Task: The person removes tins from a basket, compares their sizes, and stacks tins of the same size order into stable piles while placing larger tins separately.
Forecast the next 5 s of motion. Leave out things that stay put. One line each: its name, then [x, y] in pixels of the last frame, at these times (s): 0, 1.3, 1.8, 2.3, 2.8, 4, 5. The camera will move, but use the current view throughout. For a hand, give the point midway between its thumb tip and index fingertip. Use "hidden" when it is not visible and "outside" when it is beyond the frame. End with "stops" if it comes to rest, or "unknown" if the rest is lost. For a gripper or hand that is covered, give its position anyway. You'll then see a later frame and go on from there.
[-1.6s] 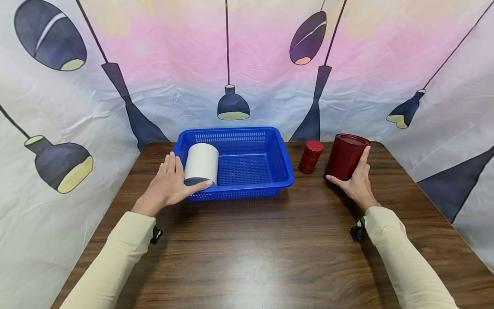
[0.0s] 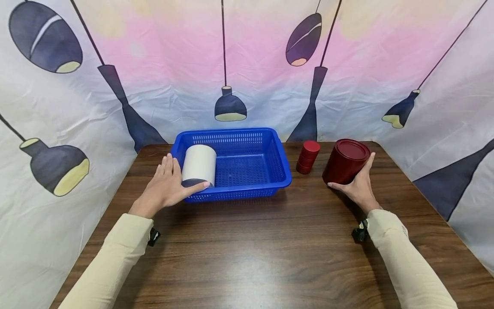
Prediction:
right hand: [347, 168] [340, 145] [294, 145] [254, 153] [223, 160] [195, 160] [192, 159]

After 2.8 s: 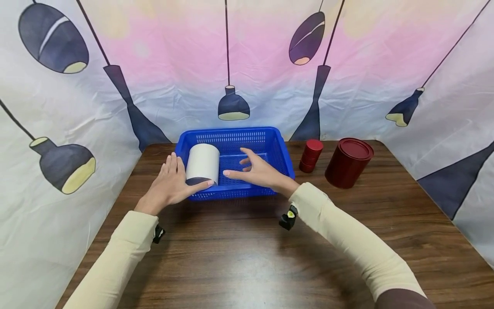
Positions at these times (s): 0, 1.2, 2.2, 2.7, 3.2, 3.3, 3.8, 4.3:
large white tin: [203, 165] [201, 165] [201, 165] [202, 164] [202, 164] [202, 164] [208, 163] [213, 159]
right hand: [227, 158] [198, 158] [196, 158] [197, 159] [197, 158] [197, 158] [202, 156] [208, 149]

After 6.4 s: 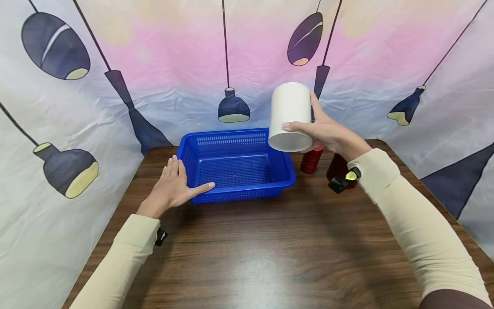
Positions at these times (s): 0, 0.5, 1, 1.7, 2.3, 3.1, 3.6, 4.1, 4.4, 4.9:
large white tin: [291, 117] [324, 120] [360, 135] [399, 165] [399, 180] [391, 182] [392, 183] [394, 184] stops
right hand: [292, 104] [328, 106] [370, 123] [413, 157] [408, 177] [396, 184] [394, 186] [394, 190] [395, 192] [396, 193]

